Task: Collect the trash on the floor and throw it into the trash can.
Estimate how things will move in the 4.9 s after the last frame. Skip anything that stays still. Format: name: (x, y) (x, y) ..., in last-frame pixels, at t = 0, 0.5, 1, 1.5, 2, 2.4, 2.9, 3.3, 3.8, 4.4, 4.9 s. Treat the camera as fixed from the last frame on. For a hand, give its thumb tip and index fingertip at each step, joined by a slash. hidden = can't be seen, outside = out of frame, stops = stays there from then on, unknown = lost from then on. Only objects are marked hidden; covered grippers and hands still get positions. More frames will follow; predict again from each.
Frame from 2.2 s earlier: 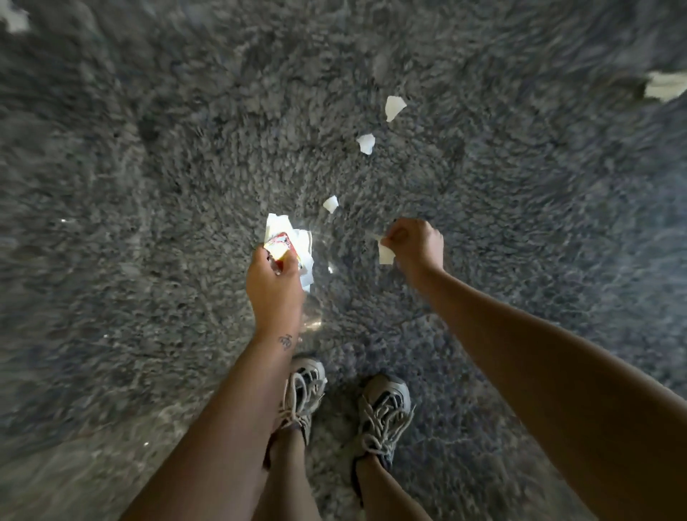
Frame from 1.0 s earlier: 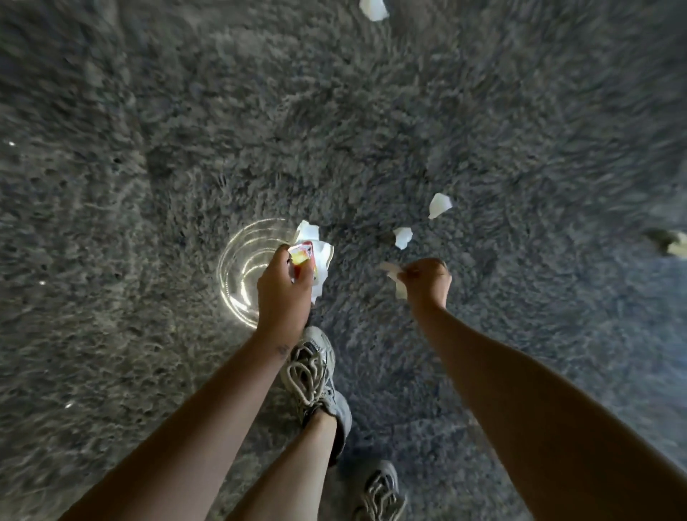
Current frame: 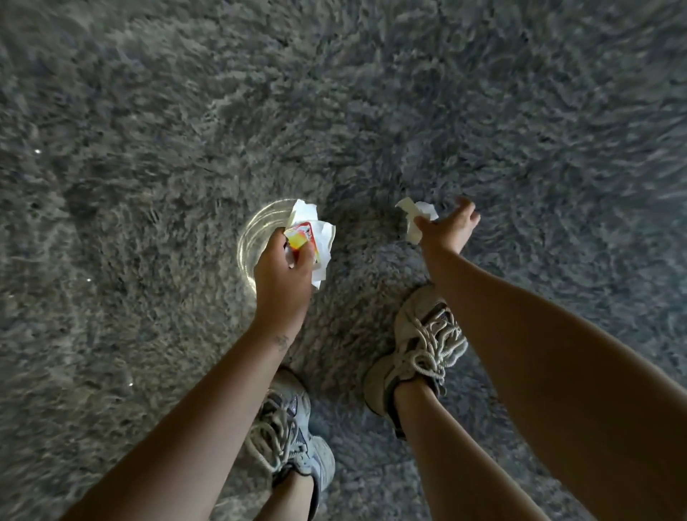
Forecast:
bunch of white paper scraps: (310, 237) (315, 226) outside hidden hidden outside outside outside outside outside outside
white paper scrap: (413, 231) (389, 227) hidden hidden hidden hidden hidden hidden hidden hidden hidden
small white paper scrap: (406, 205) (384, 193) hidden hidden hidden hidden hidden hidden hidden hidden hidden
left hand: (305, 240)/(307, 251) (310, 226)/(311, 228) outside unknown
right hand: (420, 216)/(452, 203) (395, 211)/(404, 205) outside unknown

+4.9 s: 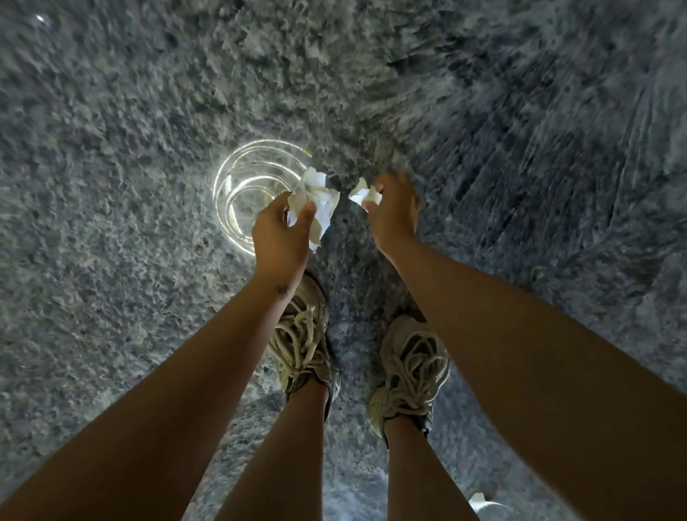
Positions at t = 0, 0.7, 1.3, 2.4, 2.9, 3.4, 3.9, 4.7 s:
bunch of white paper scraps: (315, 202) outside outside outside outside outside outside outside
notched white paper scrap: (360, 192) outside outside hidden hidden hidden hidden hidden
left hand: (310, 199)/(314, 209) outside outside outside outside outside outside outside
right hand: (372, 200)/(373, 192) outside outside outside outside outside outside outside

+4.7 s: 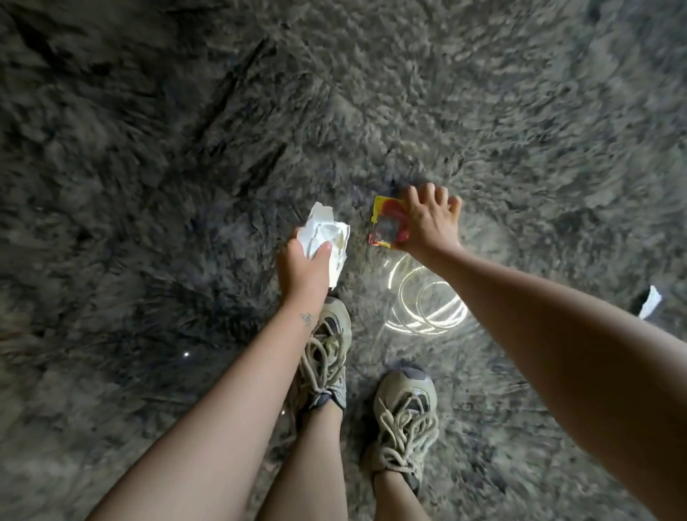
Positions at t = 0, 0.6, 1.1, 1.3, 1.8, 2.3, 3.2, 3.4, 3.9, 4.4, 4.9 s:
bunch of white paper scraps: (325, 240) (329, 171) outside outside outside outside outside outside outside outside outside
red and yellow blister package: (391, 222) (517, 159) outside outside outside outside outside outside outside (638, 300) outside
oblong white paper scrap: (649, 302) (649, 302) (649, 302) (649, 302) (649, 302) (649, 302) (649, 302) (649, 302) (649, 302) (644, 294) outside
left hand: (324, 240)/(311, 233) (325, 163)/(289, 159) outside outside outside outside outside outside outside outside outside
right hand: (394, 235)/(411, 197) (469, 188)/(542, 159) outside outside outside outside outside outside outside (647, 296)/(646, 303) outside

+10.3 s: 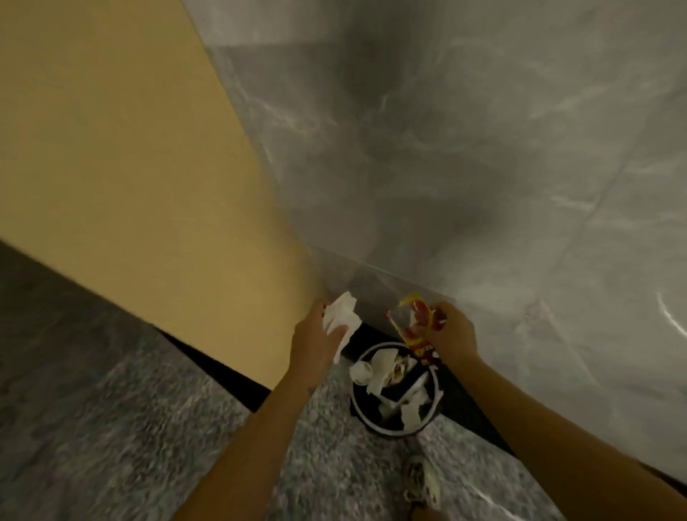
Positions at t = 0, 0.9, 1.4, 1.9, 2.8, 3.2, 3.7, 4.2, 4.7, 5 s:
bunch of white paper scraps: (342, 320) (378, 415) (377, 414) (378, 419) (381, 416) (387, 415) (387, 415) (387, 415) hidden hidden
red and yellow blister package: (416, 328) (420, 416) (415, 400) (414, 402) (414, 402) (414, 402) (414, 402) (414, 402) hidden hidden
left hand: (345, 322)/(331, 305) (373, 410)/(377, 404) (372, 410)/(375, 405) (376, 414)/(376, 407) (365, 405)/(363, 407) (361, 406)/(359, 393) (381, 375)/(382, 374) (483, 348)/(496, 335) unknown
right hand: (412, 326)/(425, 320) (416, 404)/(428, 411) (410, 407)/(416, 405) (374, 419)/(379, 413) (385, 421)/(385, 428) (388, 424)/(387, 425) (401, 386)/(401, 385) (503, 389)/(534, 387) unknown

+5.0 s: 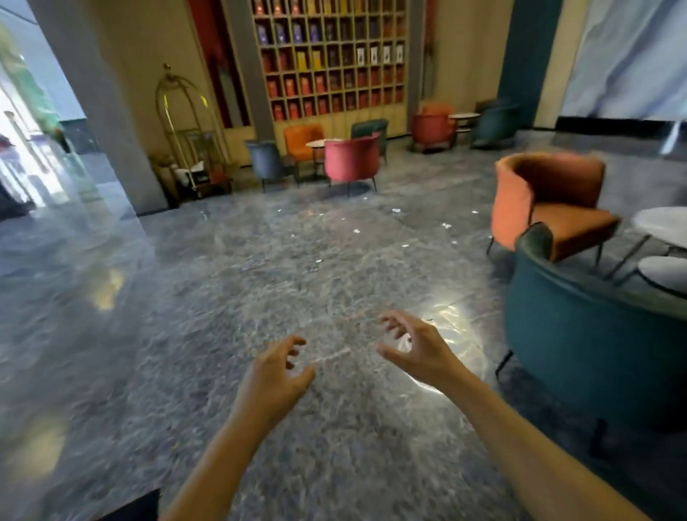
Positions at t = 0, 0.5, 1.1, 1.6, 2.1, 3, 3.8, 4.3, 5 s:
left hand: (313, 358)/(305, 339) (384, 237)/(381, 229) (392, 184)/(392, 180) (396, 154)/(395, 153) (418, 138)/(418, 137) (448, 125)/(448, 124) (502, 124)/(505, 123) (528, 128)/(532, 128) (494, 180)/(495, 182)
right hand: (377, 349)/(379, 322) (415, 241)/(420, 231) (413, 185)/(414, 184) (412, 153)/(413, 153) (434, 145)/(437, 144) (462, 131)/(464, 130) (503, 133)/(507, 134) (520, 134)/(524, 136) (483, 185)/(483, 187)

